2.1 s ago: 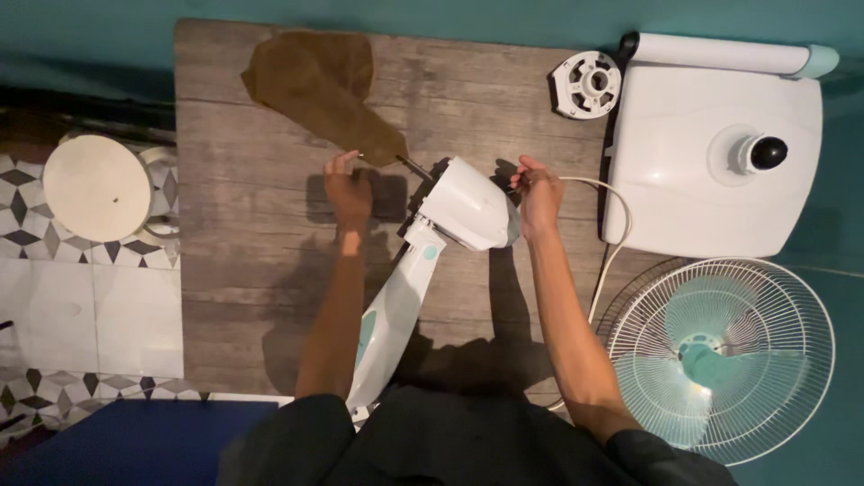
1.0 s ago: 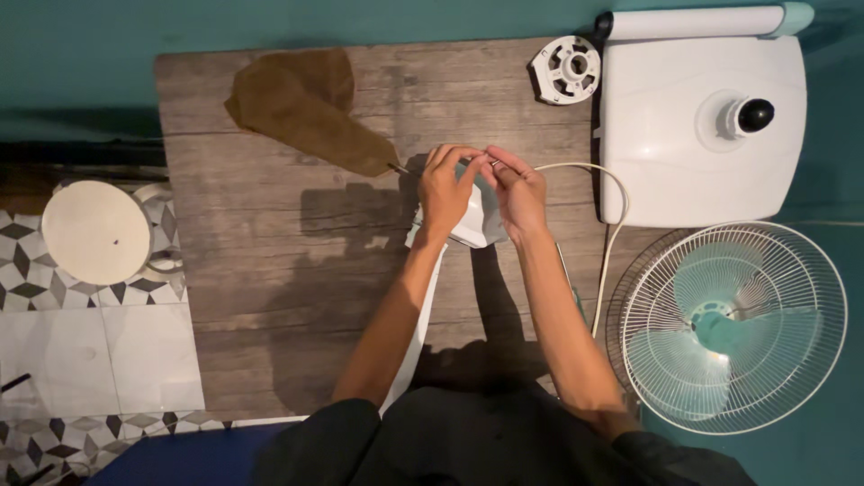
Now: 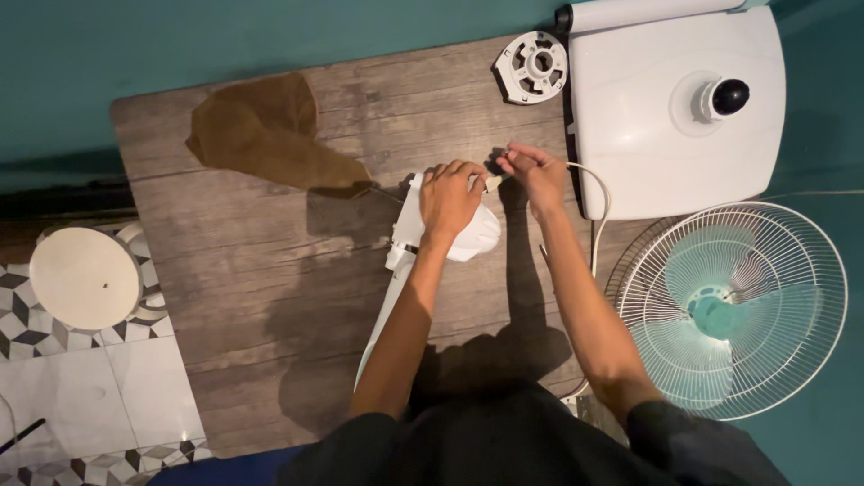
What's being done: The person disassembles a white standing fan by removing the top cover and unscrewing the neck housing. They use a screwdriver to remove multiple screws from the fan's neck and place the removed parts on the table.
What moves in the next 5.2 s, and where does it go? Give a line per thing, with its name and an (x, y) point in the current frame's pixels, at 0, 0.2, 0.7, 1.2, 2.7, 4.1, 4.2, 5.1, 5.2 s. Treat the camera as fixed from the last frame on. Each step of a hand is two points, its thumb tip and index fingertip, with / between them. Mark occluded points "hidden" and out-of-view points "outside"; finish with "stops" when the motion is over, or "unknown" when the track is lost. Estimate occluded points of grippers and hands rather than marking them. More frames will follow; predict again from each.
white fan motor cover: (470, 227) (473, 226) (475, 222) (474, 223) (441, 196) (494, 210) (497, 208) (539, 245) (540, 240)
white fan neck with motor: (391, 297) (391, 297) (391, 297) (391, 297) (401, 296) (361, 301) (361, 304) (351, 302) (351, 302)
small metal screw: hidden hidden hidden (539, 103) (531, 131) stops
left hand: (483, 175)/(480, 172) (483, 172)/(482, 171) (482, 166)/(482, 162) (480, 166)/(481, 163) (432, 255)/(385, 212) (375, 248)/(326, 216) (376, 248)/(324, 217) (498, 282)/(493, 232) (498, 280)/(492, 230)
right hand: (513, 154)/(511, 146) (520, 131)/(518, 124) (532, 113)/(532, 108) (537, 113)/(543, 104) (455, 237)/(480, 182) (510, 257)/(534, 216) (514, 254)/(536, 215) (581, 257)/(579, 198) (586, 242)/(573, 196)

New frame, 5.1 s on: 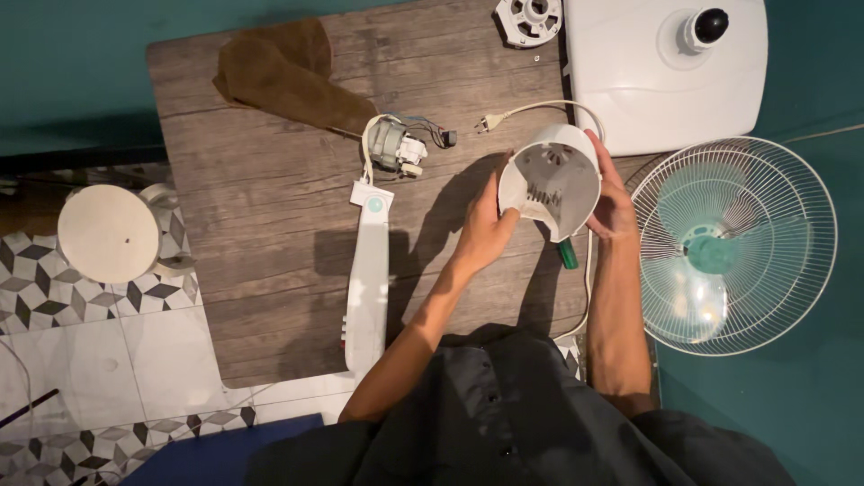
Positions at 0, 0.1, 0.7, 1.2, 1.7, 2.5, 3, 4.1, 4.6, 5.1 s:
white fan motor cover: (551, 181) (552, 177) (488, 114) (470, 33) (480, 1) outside outside stops
white fan neck with motor: (370, 250) (370, 250) (370, 250) (370, 250) (370, 250) (370, 250) (370, 250) (352, 256) (373, 259) (410, 289)
left hand: (513, 206)/(507, 157) (512, 204)/(505, 153) (467, 145)/(451, 127) (455, 76)/(430, 59) (461, 32)/(434, 28) (443, 27)/(429, 32) (401, 69)/(387, 48) (401, 209)/(363, 170) (399, 201)/(361, 165) (437, 216)/(417, 171)
right hand: (593, 184)/(587, 134) (597, 174)/(581, 137) (552, 155)/(539, 152) (549, 150)/(537, 146) (551, 158)/(539, 153) (534, 172)/(522, 167) (516, 172)/(507, 169) (448, 158)/(456, 143) (453, 183)/(464, 169) (488, 195)/(512, 176)

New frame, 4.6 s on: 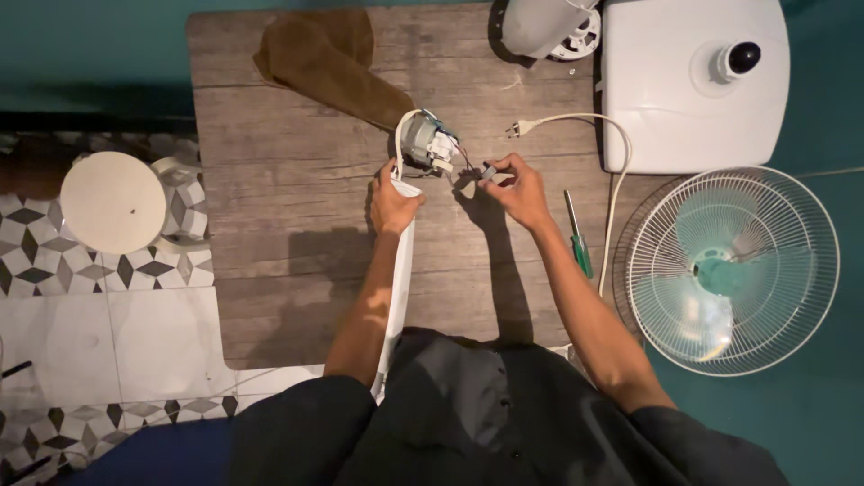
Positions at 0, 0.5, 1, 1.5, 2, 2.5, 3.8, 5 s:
white fan neck with motor: (404, 243) (448, 285) (582, 315) (689, 325) (702, 380) (655, 429) outside outside
left hand: (424, 199)/(392, 160) (463, 214)/(447, 170) (546, 208)/(528, 165) (602, 190)/(561, 157) (598, 208)/(552, 176) (591, 222)/(539, 190) (660, 264)/(608, 225) (672, 274)/(621, 233)
right hand: (482, 183)/(493, 171) (524, 190)/(549, 173) (572, 218)/(593, 201) (644, 210)/(655, 192) (632, 218)/(642, 199) (617, 267)/(635, 245) (673, 288)/(687, 276) (800, 331)/(843, 321)

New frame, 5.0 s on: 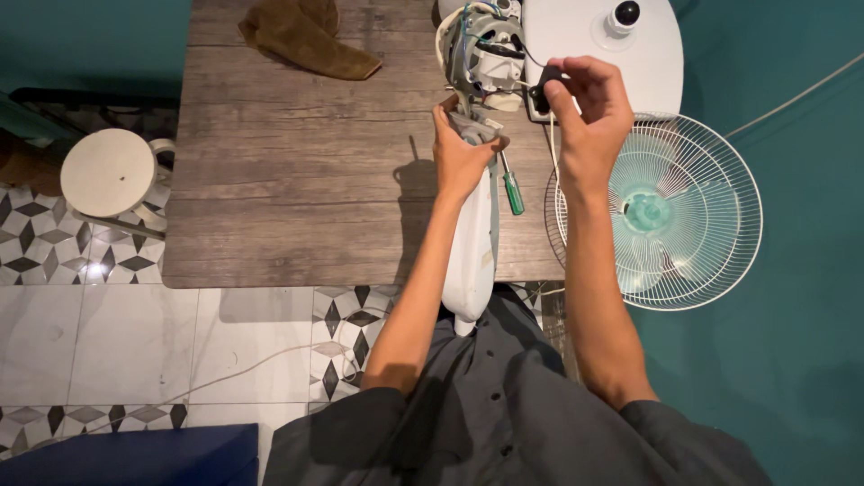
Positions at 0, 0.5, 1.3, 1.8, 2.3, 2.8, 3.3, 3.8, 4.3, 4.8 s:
left hand: (506, 137)/(458, 99) (507, 138)/(460, 98) (512, 142)/(465, 100) (510, 142)/(463, 99) (504, 136)/(453, 99) (499, 138)/(453, 97) (486, 133)/(452, 96) (495, 136)/(452, 96) (492, 137)/(453, 94) (499, 133)/(452, 95)
right hand: (549, 85)/(568, 65) (561, 54)/(569, 33) (561, 32)/(542, 1) (541, 22)/(529, 11) (510, 135)/(514, 121) (490, 147)/(498, 107) (483, 159)/(498, 126) (484, 145)/(517, 117) (484, 130)/(508, 110) (524, 118)/(519, 89)

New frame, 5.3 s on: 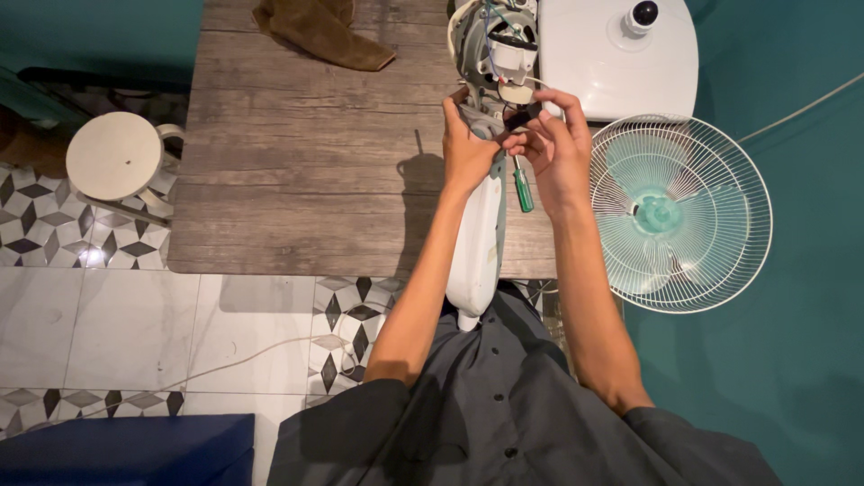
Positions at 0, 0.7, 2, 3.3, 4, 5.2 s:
white fan neck with motor: (482, 194) (483, 195) (487, 200) (447, 190) (447, 191) (448, 197)
left hand: (512, 128)/(471, 92) (517, 138)/(470, 91) (517, 147)/(473, 96) (458, 154)/(404, 113) (461, 193)/(431, 166) (467, 235)/(423, 179)
right hand: (542, 115)/(538, 93) (516, 126)/(525, 121) (529, 149)/(538, 136) (434, 237)/(471, 207) (429, 235)/(468, 212) (433, 246)/(466, 218)

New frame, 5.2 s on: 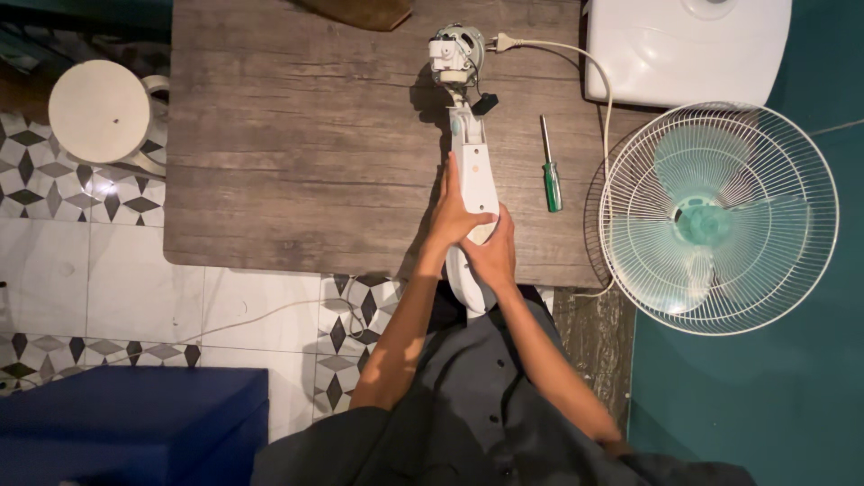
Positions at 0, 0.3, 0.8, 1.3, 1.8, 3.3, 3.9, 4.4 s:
left hand: (495, 219)/(446, 152) (493, 227)/(448, 159) (489, 217)/(451, 162) (484, 218)/(451, 164) (487, 218)/(457, 163) (500, 216)/(451, 173) (510, 213)/(462, 173) (514, 202)/(472, 148)
right hand: (456, 234)/(494, 201) (461, 240)/(493, 216) (456, 240)/(489, 220) (457, 252)/(493, 224) (460, 252)/(493, 230) (458, 257)/(501, 221) (542, 212)/(559, 198) (540, 207)/(556, 196)

